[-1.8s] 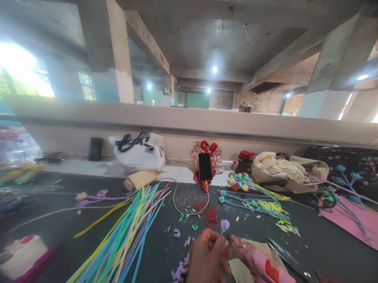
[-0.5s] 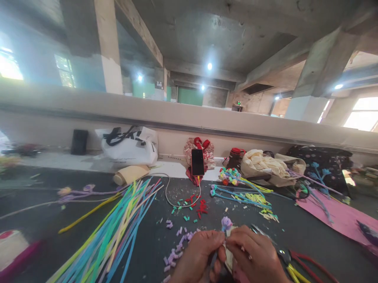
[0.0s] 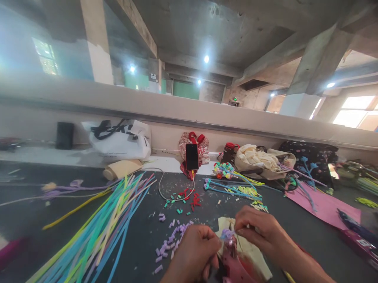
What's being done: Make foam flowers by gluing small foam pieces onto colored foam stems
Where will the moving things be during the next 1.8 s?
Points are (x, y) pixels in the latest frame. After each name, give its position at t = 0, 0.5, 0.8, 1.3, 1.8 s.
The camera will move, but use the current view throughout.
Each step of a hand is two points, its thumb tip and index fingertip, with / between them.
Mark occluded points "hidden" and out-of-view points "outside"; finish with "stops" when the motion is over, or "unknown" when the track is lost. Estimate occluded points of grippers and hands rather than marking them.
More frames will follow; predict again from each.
right hand: (239, 231)/(240, 239) (230, 233)/(229, 239) (228, 234)/(228, 241) (226, 232)/(231, 241) (226, 230)/(228, 240)

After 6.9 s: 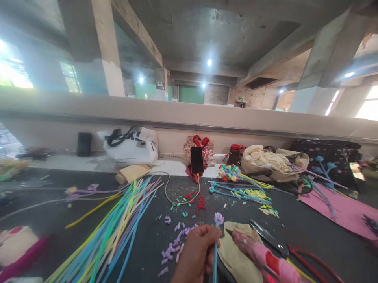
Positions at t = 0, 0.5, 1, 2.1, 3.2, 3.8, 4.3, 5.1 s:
blue stem with purple foam flower: (216, 234) (163, 228) (163, 231) (171, 234) (178, 232) (175, 230) (171, 230) (176, 236)
left hand: (221, 228)/(218, 243) (174, 211)/(175, 215) (174, 213)/(172, 220) (181, 218)/(178, 227) (181, 218)/(183, 227) (179, 217)/(179, 230) (180, 221)/(178, 231) (185, 223)/(183, 234)

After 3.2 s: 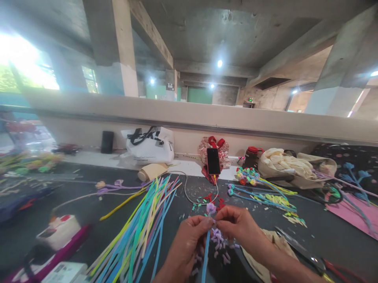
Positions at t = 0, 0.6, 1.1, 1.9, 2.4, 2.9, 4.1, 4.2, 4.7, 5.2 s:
blue stem with purple foam flower: (209, 232) (207, 230) (205, 230) (208, 237) (210, 245) (209, 247) (207, 247) (207, 247) (208, 247) (207, 222)
left hand: (212, 219)/(212, 228) (210, 218)/(210, 230) (213, 222)/(212, 231) (215, 224)/(213, 235) (218, 236)/(220, 245) (219, 238)/(220, 246) (218, 234)/(219, 244) (218, 235)/(219, 244) (219, 234)/(218, 244) (212, 218)/(209, 227)
right hand: (217, 226)/(217, 228) (211, 221)/(214, 227) (213, 220)/(212, 225) (226, 214)/(224, 220) (223, 220)/(224, 226) (221, 221)/(222, 228) (221, 223)/(221, 230) (221, 223)/(220, 230) (223, 223)/(221, 229) (219, 228)/(218, 217)

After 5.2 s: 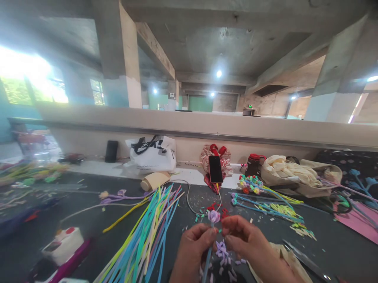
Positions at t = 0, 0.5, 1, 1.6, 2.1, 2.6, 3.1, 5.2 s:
blue stem with purple foam flower: (211, 234) (212, 228) (213, 227) (216, 229) (216, 229) (228, 247) (226, 245) hidden
left hand: (216, 230)/(214, 240) (216, 230)/(215, 239) (217, 232)/(218, 238) (217, 234)/(219, 243) (218, 234)/(216, 247) (229, 251)/(221, 264) (227, 248)/(220, 261) unknown
right hand: (224, 240)/(223, 228) (214, 231)/(214, 223) (220, 230)/(218, 221) (222, 227)/(218, 219) (228, 230)/(221, 215) (230, 262)/(219, 238) (229, 257)/(223, 244) (240, 242)/(230, 228)

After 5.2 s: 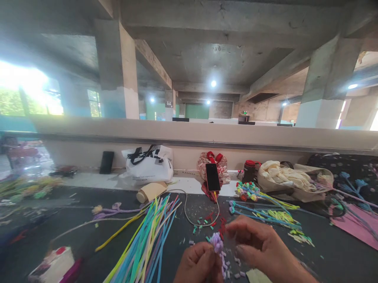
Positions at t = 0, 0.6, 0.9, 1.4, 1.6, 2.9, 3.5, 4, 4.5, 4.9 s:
blue stem with purple foam flower: hidden (213, 241) (216, 242) (216, 242) (218, 244) (199, 262) (193, 263) stops
right hand: (236, 252)/(226, 238) (216, 244)/(212, 222) (217, 242)/(212, 230) (224, 232)/(217, 229) (224, 233)/(218, 231) (236, 256)/(234, 264) (226, 260)/(220, 260) (221, 264)/(215, 265) (224, 247)/(217, 246) (218, 236)/(217, 245)

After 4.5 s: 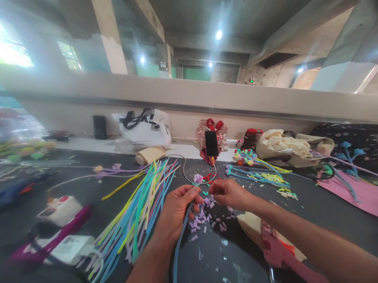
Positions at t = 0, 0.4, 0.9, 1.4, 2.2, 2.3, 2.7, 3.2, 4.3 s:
right hand: (219, 199)/(212, 198) (213, 192)/(212, 198) (215, 207)/(208, 208) (215, 199)/(214, 203) (212, 195)/(210, 195) (211, 193)/(209, 194) (210, 194)/(207, 190) (208, 188)/(208, 188) (195, 186)/(198, 189)

